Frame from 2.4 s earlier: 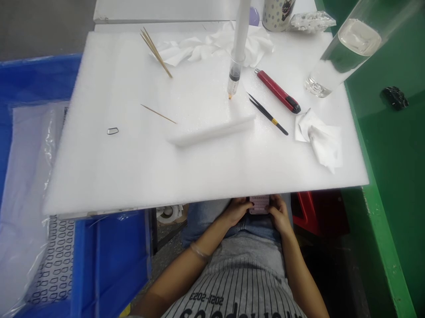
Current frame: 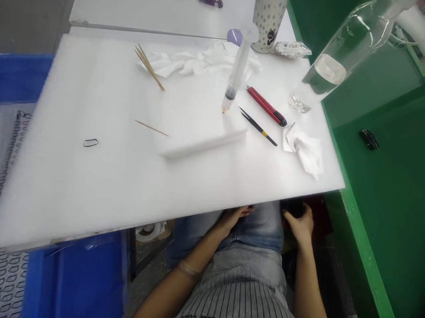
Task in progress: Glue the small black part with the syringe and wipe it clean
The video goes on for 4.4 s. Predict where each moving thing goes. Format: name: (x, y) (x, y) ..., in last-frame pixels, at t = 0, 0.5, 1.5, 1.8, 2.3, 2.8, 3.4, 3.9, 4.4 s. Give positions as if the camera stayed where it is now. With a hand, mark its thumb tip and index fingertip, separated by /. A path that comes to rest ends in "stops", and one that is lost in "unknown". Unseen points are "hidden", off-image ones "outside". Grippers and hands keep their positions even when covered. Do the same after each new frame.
small black toy car body: (369, 139) (369, 139) (406, 139) (197, 202) (208, 193) (205, 199) (202, 194) (197, 188) (193, 187)
glue syringe: (236, 78) (236, 78) (236, 78) (236, 78) (247, 104) (235, 110) (250, 165) (285, 170) (277, 170)
left hand: (250, 204)/(253, 202) (250, 205)/(254, 206) (243, 273)/(266, 260) (207, 200)/(213, 167) (233, 218)/(234, 184) (239, 216)/(227, 184) (228, 212)/(220, 179) stops

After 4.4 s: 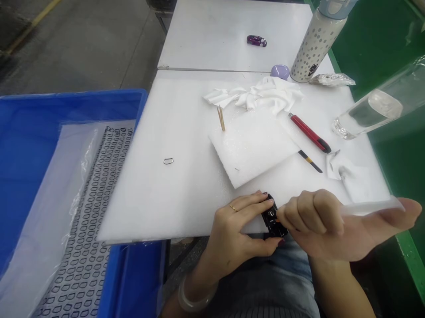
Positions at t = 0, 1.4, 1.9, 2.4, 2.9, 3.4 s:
small black toy car body: (273, 217) (272, 215) (276, 214) (276, 214) (276, 214) (272, 209)
glue syringe: (349, 210) (350, 279) (380, 255) (369, 251) (363, 261) (333, 104)
left hand: (279, 237)/(272, 202) (279, 237)/(272, 203) (287, 232)/(274, 202) (288, 232)/(274, 202) (285, 233)/(276, 204) (281, 233)/(274, 206)
right hand: outside/(340, 231) (365, 280)/(336, 291) (404, 264)/(359, 269) (358, 259)/(345, 264) (367, 253)/(345, 276) outside/(316, 135)

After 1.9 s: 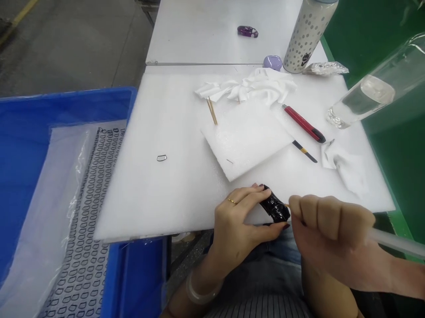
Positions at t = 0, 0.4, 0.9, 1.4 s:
glue syringe: (372, 235) (364, 234) (358, 243) (322, 91)
right hand: (393, 239)/(352, 250) (349, 239)/(339, 247) (357, 231)/(339, 257) (419, 23)/(306, 120)

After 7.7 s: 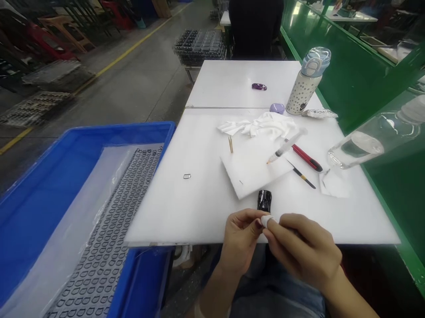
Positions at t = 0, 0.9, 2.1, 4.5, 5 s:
small black toy car body: (264, 203) (267, 209) (266, 209) outside outside
crumpled white wiping tissue: (266, 221) (290, 215) (284, 217) (330, 194) (330, 194)
left hand: (267, 220)/(265, 216) (266, 224)/(273, 219) (264, 214)/(266, 202) (308, 270)/(309, 271) (268, 238)/(285, 234)
right hand: (275, 229)/(266, 226) (287, 208)/(280, 214) (275, 209)/(277, 212) unknown

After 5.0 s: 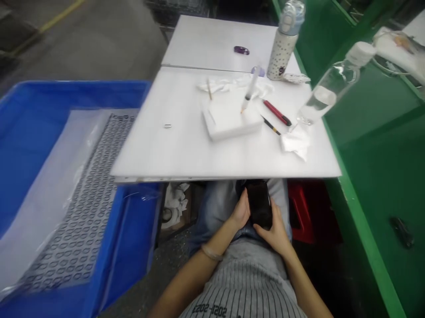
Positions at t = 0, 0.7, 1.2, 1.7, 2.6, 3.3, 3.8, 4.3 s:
smartphone: (259, 203) (244, 199) (242, 200) stops
left hand: (245, 186)/(260, 184) (232, 181)/(244, 184) (234, 180)/(240, 182) (234, 181)/(237, 182) (234, 182)/(236, 183) stops
right hand: (256, 222)/(270, 195) (252, 206)/(252, 189) (244, 188)/(242, 186) (247, 186)/(244, 183) (246, 187)/(242, 187) (247, 185)/(243, 183) (247, 184)/(243, 183) (241, 193)/(239, 191)

